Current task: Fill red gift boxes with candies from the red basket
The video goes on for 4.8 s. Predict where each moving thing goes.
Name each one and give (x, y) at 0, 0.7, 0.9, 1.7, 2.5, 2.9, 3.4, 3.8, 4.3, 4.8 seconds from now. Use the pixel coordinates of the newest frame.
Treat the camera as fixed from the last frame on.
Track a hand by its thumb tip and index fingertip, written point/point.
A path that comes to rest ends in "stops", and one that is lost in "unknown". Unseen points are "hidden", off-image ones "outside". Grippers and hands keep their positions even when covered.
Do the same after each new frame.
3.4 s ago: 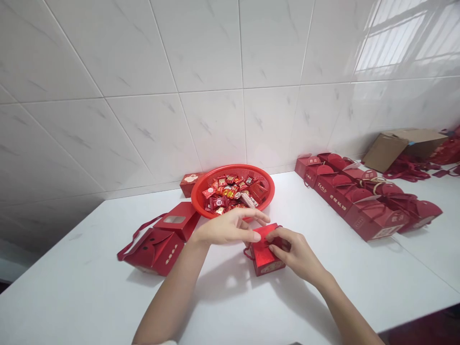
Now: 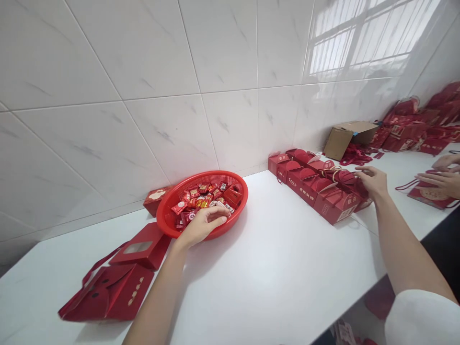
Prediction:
red gift box with white interior: (109, 293) (109, 293) (109, 293) (147, 312) (236, 281) (239, 279) (240, 284) (239, 285) (242, 275) (237, 265)
left hand: (230, 218)/(231, 215) (228, 222)/(231, 219) (200, 221)/(204, 214) (141, 271)/(143, 270) (231, 238)/(234, 239) (227, 249)/(226, 245) (229, 312)/(223, 265) (233, 314)/(231, 251) (237, 300)/(229, 239) (223, 282)/(220, 231)
right hand: (354, 171)/(352, 167) (264, 215)/(261, 217) (244, 257)/(241, 265) (241, 267)/(230, 258) (238, 275)/(229, 253) (254, 237)/(244, 232) (249, 238)/(243, 246) (237, 260)/(242, 251) (247, 263)/(234, 238) (262, 284)/(236, 234)

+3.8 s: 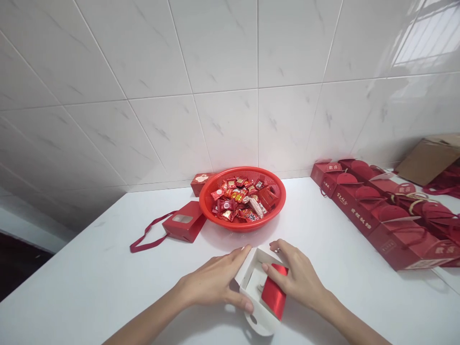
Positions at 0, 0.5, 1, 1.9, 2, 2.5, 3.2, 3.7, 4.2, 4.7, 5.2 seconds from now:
red gift box with white interior: (263, 288) (266, 279) (264, 267) (258, 264) stops
handful of white and red wrapped candies: (257, 207) (257, 207) (257, 207) (264, 194) (263, 192) (265, 191) (269, 183) (267, 183) (267, 183) (263, 180) (272, 180)
left hand: (255, 315)/(260, 251) (259, 302)/(258, 238) (248, 278)/(251, 227) (262, 202)/(256, 205) (264, 200)/(253, 206) (265, 200)/(263, 201) (255, 211)/(261, 211) (246, 180)/(251, 178) (246, 185)/(252, 185) (252, 184)/(255, 179) (254, 208)/(258, 202)
right hand: (265, 262)/(270, 255) (274, 269)/(264, 238) (288, 299)/(268, 235) (292, 240)/(281, 223) (289, 238)/(280, 226) (266, 190)/(266, 188) (269, 173)/(270, 180) (266, 174)/(265, 179) (265, 174)/(264, 180) (257, 185)/(262, 180) (265, 180)/(269, 177)

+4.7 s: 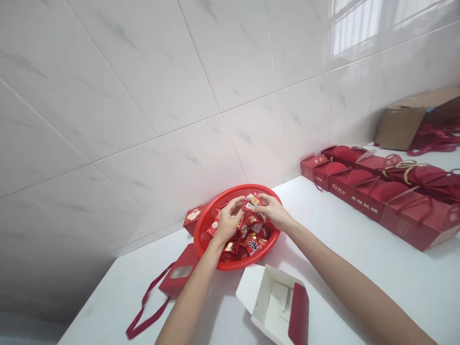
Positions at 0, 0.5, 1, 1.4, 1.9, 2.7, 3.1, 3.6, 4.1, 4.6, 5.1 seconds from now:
handful of white and red wrapped candies: (254, 201) (262, 198) (262, 199) (262, 199) (262, 199) (260, 200) (259, 200) (254, 205) (253, 207) (255, 207) (252, 210)
pink wrapped candy: hidden hidden (254, 216) (248, 210) (238, 206) (242, 212) (243, 219) (244, 234) stops
left hand: (245, 208)/(247, 200) (256, 231)/(259, 221) (258, 227)/(257, 217) (244, 214)/(248, 211) (229, 205)/(235, 205) (233, 209)/(241, 207) (235, 211)/(244, 212) (242, 221)/(249, 227) stops
right hand: (249, 209)/(253, 200) (256, 199)/(260, 194) (257, 199)/(260, 194) (256, 199)/(260, 194) (256, 200)/(259, 195) (254, 203)/(258, 195) (254, 204)/(257, 196) (252, 208)/(254, 200) (251, 212)/(251, 203) (255, 211)/(255, 208) (248, 214)/(254, 212)

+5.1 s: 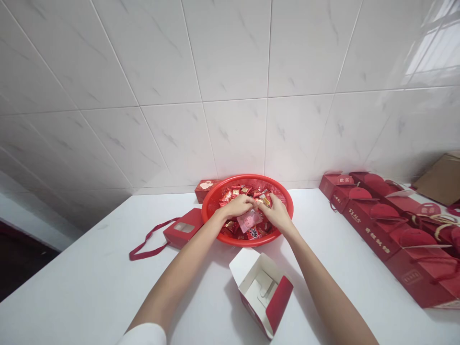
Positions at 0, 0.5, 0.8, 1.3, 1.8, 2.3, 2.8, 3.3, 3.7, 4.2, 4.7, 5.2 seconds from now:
handful of white and red wrapped candies: (264, 201) (261, 208) (261, 208) (272, 196) (273, 195) (273, 196) (273, 196) (273, 195) (273, 196) (268, 198) (260, 204) (262, 201)
pink wrapped candy: (249, 219) (248, 225) (249, 224) (256, 204) (255, 203) (255, 204) (256, 204) (257, 204) (256, 205) (251, 207) (243, 212) (244, 212)
left hand: (250, 209)/(252, 213) (248, 212)/(251, 214) (249, 212)/(254, 215) (253, 208)/(249, 200) (252, 208)/(247, 201) (252, 209)/(247, 202) (252, 209)/(247, 201) (251, 209)/(248, 202) (250, 209)/(248, 203) (244, 209)/(248, 208) (250, 203)/(250, 207) (250, 201)/(250, 203)
right hand: (259, 203)/(264, 203) (257, 224)/(261, 211) (258, 220)/(260, 212) (264, 201)/(267, 193) (263, 202)/(266, 193) (264, 201)/(266, 194) (263, 202)/(266, 194) (264, 203)/(266, 195) (262, 202)/(265, 194) (257, 200)/(261, 198) (252, 204)/(259, 209) (255, 201)/(257, 197)

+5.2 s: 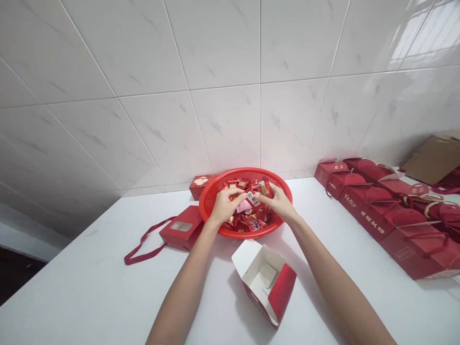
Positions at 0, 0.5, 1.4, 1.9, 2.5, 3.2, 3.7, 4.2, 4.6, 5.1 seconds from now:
handful of white and red wrapped candies: (260, 193) (269, 188) stops
pink wrapped candy: (244, 205) (249, 202) (241, 190) (240, 191) (240, 191) (240, 191) (240, 191) (240, 191) hidden hidden
left hand: (248, 194)/(247, 196) (255, 217)/(258, 217) (236, 195)/(243, 182) (251, 233)/(263, 220) (251, 232)/(258, 233) (249, 229)/(263, 220) (260, 227)/(265, 212) (246, 221)/(260, 220) (257, 202)/(260, 197) (254, 205)/(259, 187)
right hand: (253, 194)/(255, 189) (261, 187)/(262, 184) (265, 184)/(265, 181) (263, 185)/(265, 184) stops

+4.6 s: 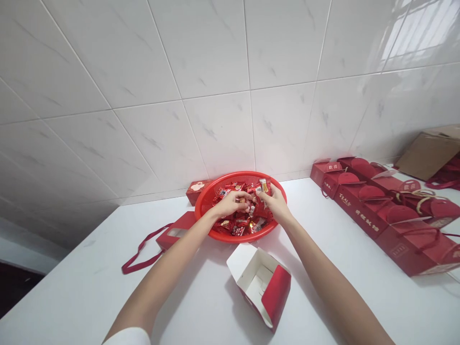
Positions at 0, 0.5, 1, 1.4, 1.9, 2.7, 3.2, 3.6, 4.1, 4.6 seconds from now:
handful of white and red wrapped candies: (262, 189) (263, 189) (263, 188) (261, 190) (259, 191) (261, 190) (260, 190) (263, 190) (258, 191) (263, 207)
left hand: (252, 205)/(255, 200) (250, 209)/(254, 190) (251, 212)/(256, 192) (251, 213)/(256, 194) (251, 213)/(256, 191) (248, 202)/(249, 188) (248, 203)/(250, 189) (245, 196)/(245, 187) (240, 205)/(239, 194) (230, 208)/(232, 197)
right hand: (256, 190)/(257, 188) (256, 191)/(260, 189) (257, 193)/(260, 189) (256, 195)/(257, 189) (255, 197)/(254, 191) (257, 194)/(256, 188) (255, 195)/(254, 189) (257, 192)/(257, 186) (252, 197)/(253, 192) (260, 218)/(256, 215)

